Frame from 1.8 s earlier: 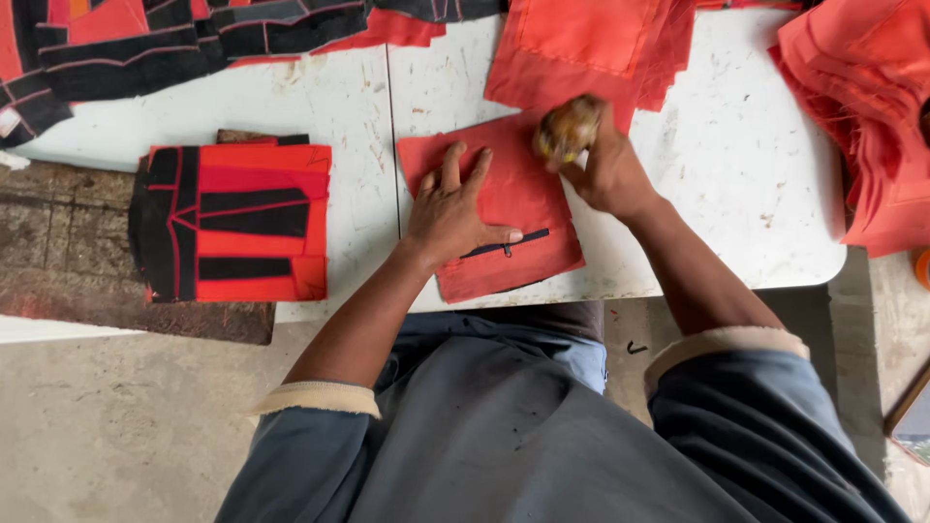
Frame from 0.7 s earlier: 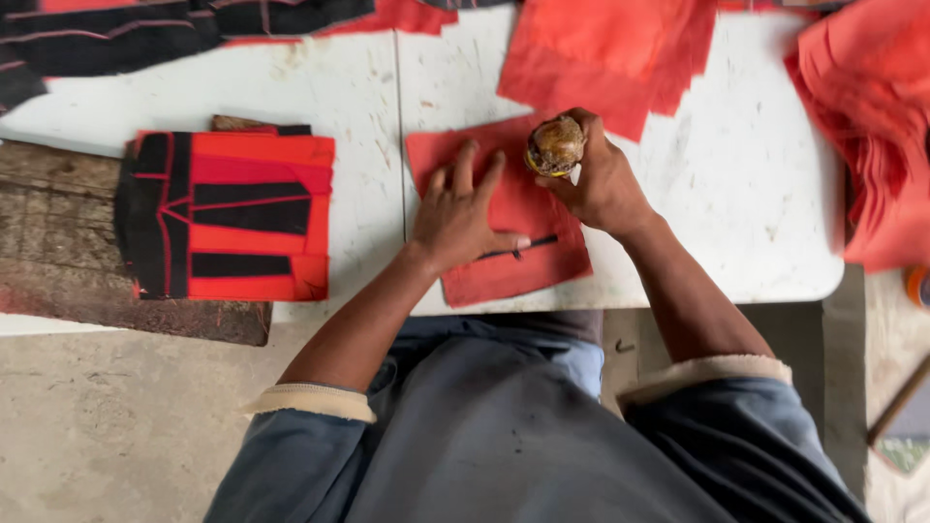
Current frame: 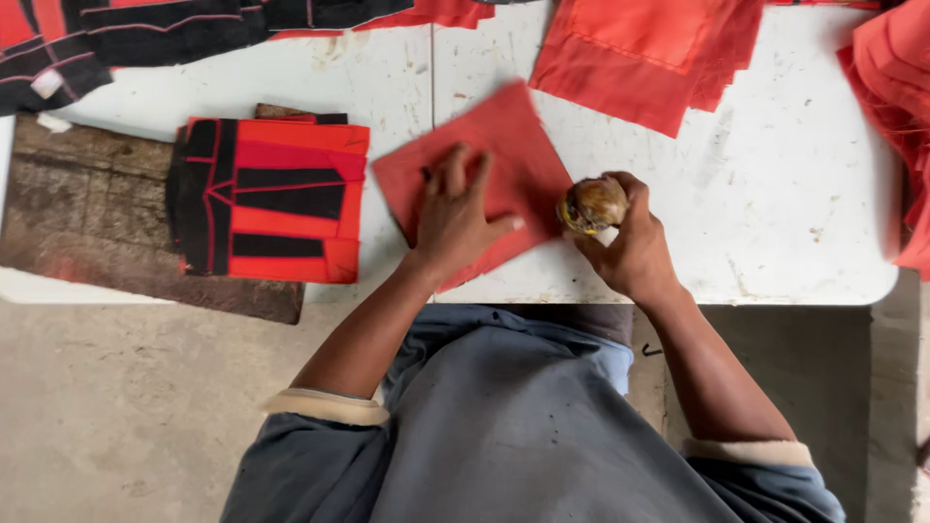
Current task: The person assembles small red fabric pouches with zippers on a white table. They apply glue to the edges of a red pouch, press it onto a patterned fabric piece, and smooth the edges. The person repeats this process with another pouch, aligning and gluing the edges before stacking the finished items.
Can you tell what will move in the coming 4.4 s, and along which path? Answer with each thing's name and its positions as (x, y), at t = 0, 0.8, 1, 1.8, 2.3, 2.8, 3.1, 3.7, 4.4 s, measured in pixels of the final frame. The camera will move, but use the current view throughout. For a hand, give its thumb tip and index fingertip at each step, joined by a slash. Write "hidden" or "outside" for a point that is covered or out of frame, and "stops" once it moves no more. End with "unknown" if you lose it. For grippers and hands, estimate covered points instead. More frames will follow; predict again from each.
glue bottle: (593, 205) (573, 94) (581, 122) (550, 81) (612, 219) (525, 43) (552, 93) (615, 150) (545, 68)
patterned panel with attached red zipper lining: (477, 186) (492, 194) (490, 189) (492, 195) (499, 172) stops
left hand: (520, 222)/(484, 153) (520, 232)/(489, 155) (523, 229)/(490, 152) (526, 236)/(495, 158) (507, 210)/(473, 132) (509, 208)/(485, 137) (509, 205)/(484, 135) (514, 205)/(490, 136) (504, 216)/(494, 149)
right hand: (571, 235)/(613, 177) (541, 140)/(580, 71) (555, 156)/(607, 93) (526, 115)/(568, 39) (571, 244)/(622, 189) (499, 82)/(527, 2) (541, 113)/(566, 49) (589, 183)/(625, 121) (519, 95)/(561, 2)

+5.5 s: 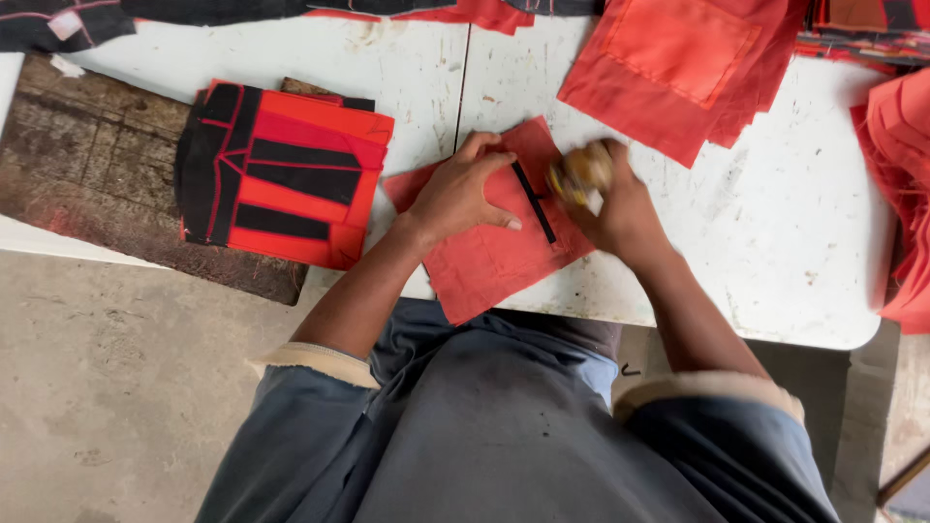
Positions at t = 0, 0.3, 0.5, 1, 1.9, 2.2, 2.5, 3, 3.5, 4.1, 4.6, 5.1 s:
glue bottle: (580, 173) (585, 166) (555, 95) (742, 273) (810, 189) (825, 190) (849, 173) stops
patterned panel with attached red zipper lining: (491, 221) (495, 222) (495, 224) (504, 200) (365, 90) (279, 156) (289, 163) (297, 170) stops
left hand: (514, 228)/(512, 156) (512, 233)/(509, 162) (515, 226)/(511, 152) (526, 176)/(492, 115) (255, 99)/(239, 91) (210, 199)/(194, 197) (224, 222)/(221, 227) (448, 239)/(442, 234) (553, 259)/(541, 248) (556, 261)/(540, 251) (486, 29)/(477, 15) (433, 12)/outside
right hand: (564, 200)/(598, 140) (559, 195)/(598, 139) (530, 132)/(562, 66) (703, 280)/(800, 237) (769, 186)/(796, 172) (770, 180)/(846, 163) (789, 176)/(910, 152) (793, 203)/(896, 197) (673, 196)/(693, 179) (678, 195)/(675, 168) (648, 185)/(671, 168) (648, 185)/(663, 177)

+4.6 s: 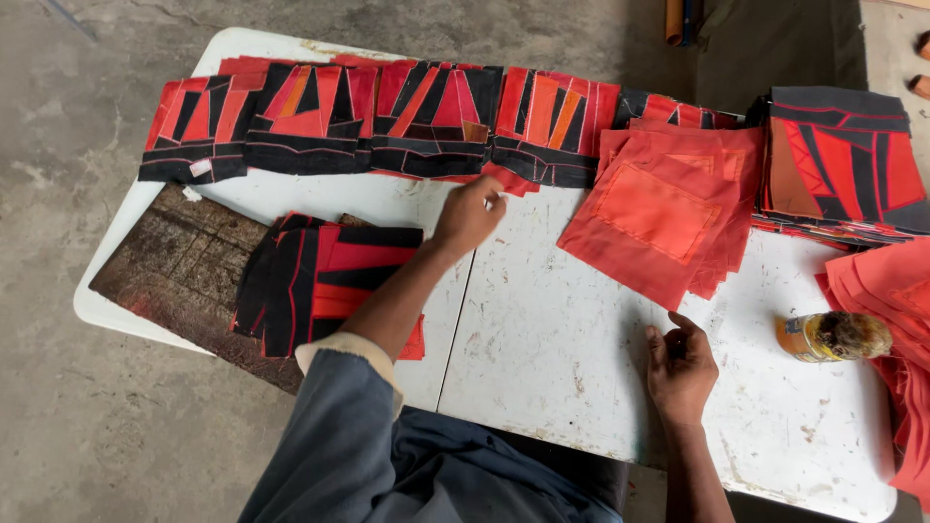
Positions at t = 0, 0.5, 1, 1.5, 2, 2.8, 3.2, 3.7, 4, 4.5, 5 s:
black and red patterned fabric panel: (434, 119) (435, 117) (420, 73) (590, 332) (539, 319) (548, 385) (563, 356) (603, 311) (603, 311) (603, 311) hidden
red fabric lining with zipper: (650, 218) (650, 218) (650, 218) (650, 218) (650, 218) (590, 243) (581, 254) (549, 386) (549, 437) (579, 358) (578, 354)
left hand: (510, 199)/(504, 189) (472, 184)/(471, 134) (409, 57)/(411, 52) (488, 322)/(501, 315) (506, 289)/(517, 270) (657, 330)/(646, 282) (595, 274)/(595, 271) (498, 361)/(521, 334) (530, 360)/(526, 350) (551, 286)/(539, 280) (540, 276)/(536, 267)
right hand: (651, 330)/(672, 318) (652, 331)/(666, 324) (655, 331)/(666, 325) (711, 357)/(693, 332) (679, 337)/(686, 311) (597, 342)/(602, 328) (570, 405)/(587, 369) (628, 378)/(642, 326) (628, 398)/(627, 386) (652, 317)/(667, 301) (645, 312)/(664, 300)

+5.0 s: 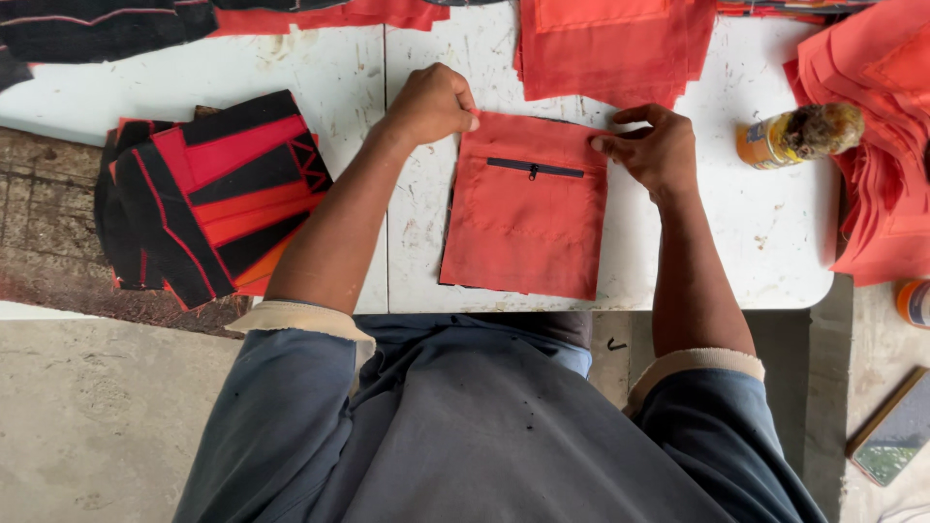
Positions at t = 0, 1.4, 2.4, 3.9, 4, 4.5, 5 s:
left hand: (471, 125)/(466, 115) (468, 127)/(459, 118) (467, 122)/(462, 116) (504, 137)/(517, 110) (483, 127)/(493, 104) (528, 147)/(536, 108) (470, 147)/(464, 107)
right hand: (594, 142)/(615, 123) (594, 144)/(616, 125) (595, 141)/(613, 124) (570, 170)/(551, 117) (582, 164)/(559, 115) (595, 165)/(561, 115) (599, 162)/(588, 121)

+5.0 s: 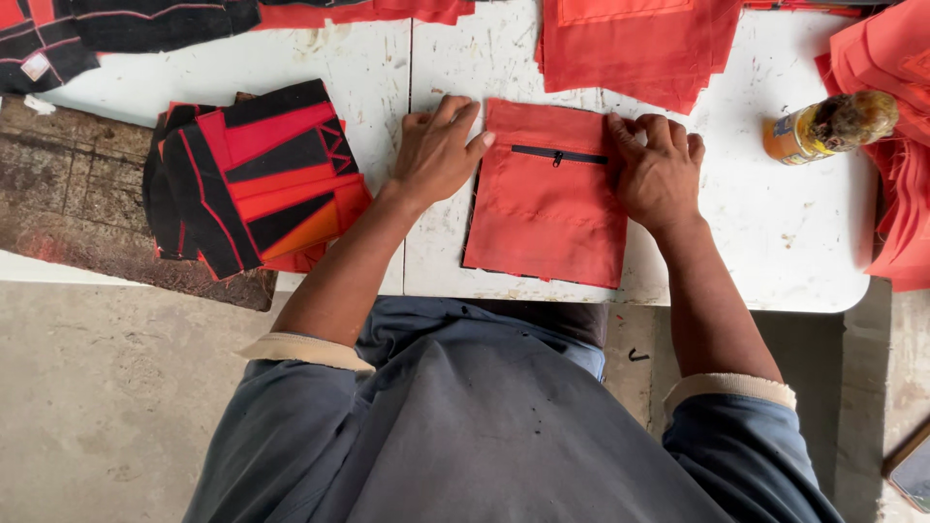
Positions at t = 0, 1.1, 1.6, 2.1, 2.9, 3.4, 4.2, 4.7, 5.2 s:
black and red patterned fabric panel: hidden hidden hidden hidden (524, 234) (543, 235) (543, 235) (543, 235) hidden
red fabric lining with zipper: (551, 193) (556, 187) (556, 184) (551, 183) (560, 157) (563, 179) (569, 133) (566, 174) (559, 182)
left hand: (493, 142)/(488, 103) (539, 352)/(535, 345) (580, 352)/(582, 327) (575, 350)/(583, 327) (602, 310)/(615, 260) (508, 181)/(533, 181) (481, 116)/(499, 108) (507, 220)/(503, 213) (485, 239)/(478, 215)
right hand: (622, 160)/(612, 118) (629, 244)/(639, 251) (628, 238)/(641, 247) (627, 237)/(633, 253) (669, 190)/(656, 183) (626, 214)/(616, 197) (625, 180)/(619, 159) (616, 226)/(619, 219) (602, 255)/(625, 245)

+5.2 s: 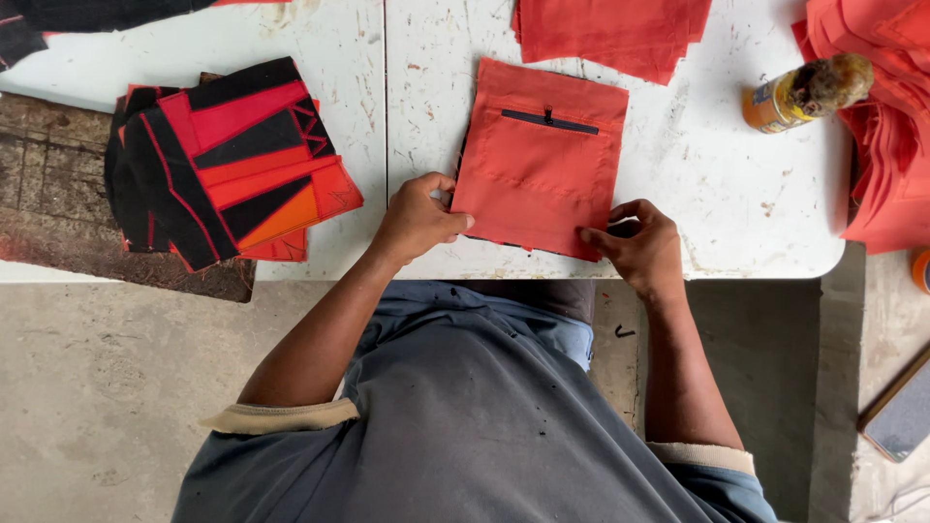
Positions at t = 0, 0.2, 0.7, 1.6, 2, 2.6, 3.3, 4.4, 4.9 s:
left hand: (470, 220)/(461, 195) (472, 221)/(461, 196) (476, 231)/(464, 207) (476, 235)/(462, 202) (475, 236)/(458, 203) (475, 236)/(458, 204) (474, 235)/(458, 203) (468, 241)/(454, 207) (504, 271)/(526, 232)
right hand: (587, 232)/(610, 221) (588, 234)/(605, 230) (590, 243)/(610, 234) (586, 245)/(609, 233) (588, 243)/(610, 235) (589, 245)/(610, 235) (589, 245)/(611, 235) (592, 258)/(605, 232) (567, 295)/(534, 246)

